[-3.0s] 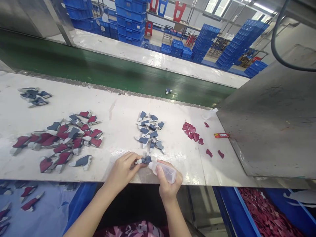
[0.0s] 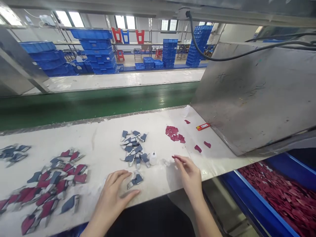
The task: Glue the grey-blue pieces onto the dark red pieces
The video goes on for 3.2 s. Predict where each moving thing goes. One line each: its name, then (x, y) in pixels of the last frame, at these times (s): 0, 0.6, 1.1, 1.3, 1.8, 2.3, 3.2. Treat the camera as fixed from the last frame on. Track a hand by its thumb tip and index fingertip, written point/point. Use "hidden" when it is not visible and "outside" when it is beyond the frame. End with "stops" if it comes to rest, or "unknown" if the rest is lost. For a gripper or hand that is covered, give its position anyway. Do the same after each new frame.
grey-blue and white piece: (136, 180) (144, 181) (145, 186) (145, 186) (147, 190) (149, 189) (143, 193)
dark red flat piece: (174, 157) (144, 187) (143, 194) (142, 194) (148, 197) (150, 194) (143, 195)
left hand: (136, 185)/(132, 174) (140, 192)/(139, 183) (143, 201)/(142, 189) (142, 201)/(141, 189) (144, 203)/(143, 193) (144, 203)/(146, 194) (141, 202)/(141, 194)
right hand: (177, 159)/(173, 157) (149, 186)/(148, 182) (148, 192)/(146, 193) (149, 195)/(146, 197) (152, 192)/(145, 183) (151, 194)/(145, 187) (144, 190)/(142, 200)

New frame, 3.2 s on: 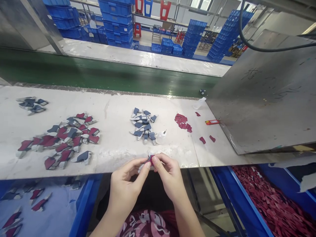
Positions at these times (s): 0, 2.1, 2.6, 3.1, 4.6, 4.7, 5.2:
clear plastic glue bottle: (161, 138) (161, 138) (169, 142) (177, 146) (160, 156) (161, 156) (165, 159)
grey-blue and white piece: (202, 92) (202, 92) (175, 81) (165, 89) (140, 152) stops
right hand: (154, 157)/(149, 165) (152, 150)/(149, 142) unknown

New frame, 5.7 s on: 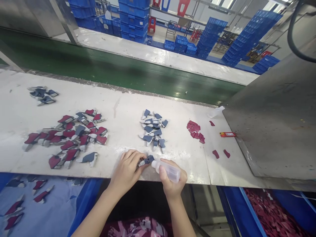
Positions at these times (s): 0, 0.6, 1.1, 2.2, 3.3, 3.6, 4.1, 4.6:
clear plastic glue bottle: (168, 170) (167, 169) (172, 170) (171, 146) (170, 143) stops
grey-blue and white piece: (148, 160) (148, 160) (149, 160) (147, 159) (147, 159) (146, 161) (139, 157) (148, 161)
dark red flat piece: hidden hidden hidden hidden hidden hidden (188, 123) (188, 162)
left hand: (145, 163)/(146, 161) (145, 163)/(145, 161) (146, 163)/(146, 160) (162, 86)/(159, 85) (140, 161)/(135, 151) (142, 163)/(144, 159) (137, 160)/(135, 154) (144, 166)/(143, 157)
right hand: (160, 166)/(160, 161) (161, 164)/(160, 161) (168, 165)/(165, 165) (168, 147)/(175, 143) (191, 123)/(191, 127) (192, 126)/(192, 126) (184, 126)/(182, 125) (191, 161)/(191, 161)

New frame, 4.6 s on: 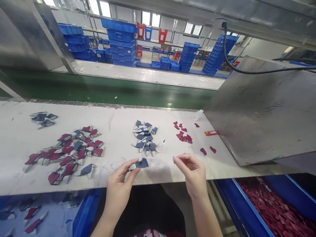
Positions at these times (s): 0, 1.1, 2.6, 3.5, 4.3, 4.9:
grey-blue and white piece: (141, 164) (150, 170) (156, 177) (149, 174) (146, 175) (138, 175)
dark red flat piece: (174, 159) (152, 175) (158, 182) (150, 176) (148, 176) (140, 174)
left hand: (138, 168)/(137, 161) (143, 177)/(147, 167) (154, 185)/(154, 175) (148, 179)/(152, 171) (145, 181)/(149, 172) (136, 181)/(139, 174)
right hand: (176, 157)/(177, 158) (156, 177)/(157, 177) (163, 177)/(158, 171) (155, 170)/(151, 168) (154, 167)/(149, 174) (138, 173)/(138, 171)

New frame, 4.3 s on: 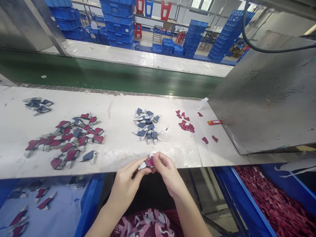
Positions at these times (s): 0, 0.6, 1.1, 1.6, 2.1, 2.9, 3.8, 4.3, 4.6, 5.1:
clear plastic glue bottle: (163, 134) (163, 134) (163, 134) (165, 135) (177, 157) (167, 155) (171, 156) (164, 155) stops
grey-blue and white piece: (148, 162) (139, 161) (122, 153) (104, 144) stops
dark red flat piece: (149, 163) (141, 161) (123, 152) (104, 143) stops
grey-blue and white piece: (141, 134) (141, 134) (141, 134) (141, 139) (146, 150) stops
left hand: (146, 167)/(150, 159) (137, 167)/(140, 160) (115, 142)/(116, 131) (137, 138)/(140, 137) (143, 153)/(145, 149) stops
right hand: (156, 154)/(150, 161) (139, 160)/(139, 157) (165, 147)/(162, 142) (158, 144)/(158, 132) (164, 151)/(170, 144) (161, 151)/(159, 149) (167, 152)/(164, 153) (157, 152)/(156, 151) stops

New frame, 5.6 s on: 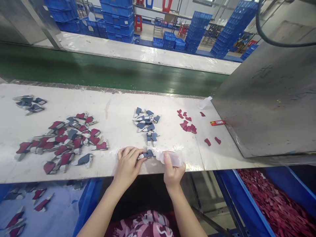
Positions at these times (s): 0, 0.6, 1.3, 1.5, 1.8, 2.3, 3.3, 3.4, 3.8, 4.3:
clear plastic glue bottle: (170, 159) (171, 142) (178, 133) (171, 137) stops
grey-blue and white piece: (147, 154) (146, 153) (135, 147) (135, 154) (136, 160) (140, 158) (148, 161) (149, 161) (149, 161) (155, 166)
dark red flat piece: hidden hidden hidden hidden (192, 128) (193, 134) (149, 166) (149, 166) (150, 166) (158, 170)
left hand: (144, 157)/(145, 153) (144, 157)/(144, 153) (134, 151)/(130, 147) (136, 155)/(130, 154) (137, 160)/(131, 161) (138, 161)/(137, 156) (141, 167)/(147, 157) (142, 168)/(148, 158) (148, 168)/(148, 158) (151, 171)/(152, 161)
right hand: (166, 155)/(163, 155) (163, 142)/(172, 137) (171, 137)/(181, 128) (171, 141)/(178, 126) (193, 128)/(196, 128) (189, 133)/(190, 134) (153, 166)/(153, 161) (153, 166)/(153, 162) (156, 167)/(153, 163) (162, 165)/(155, 160)

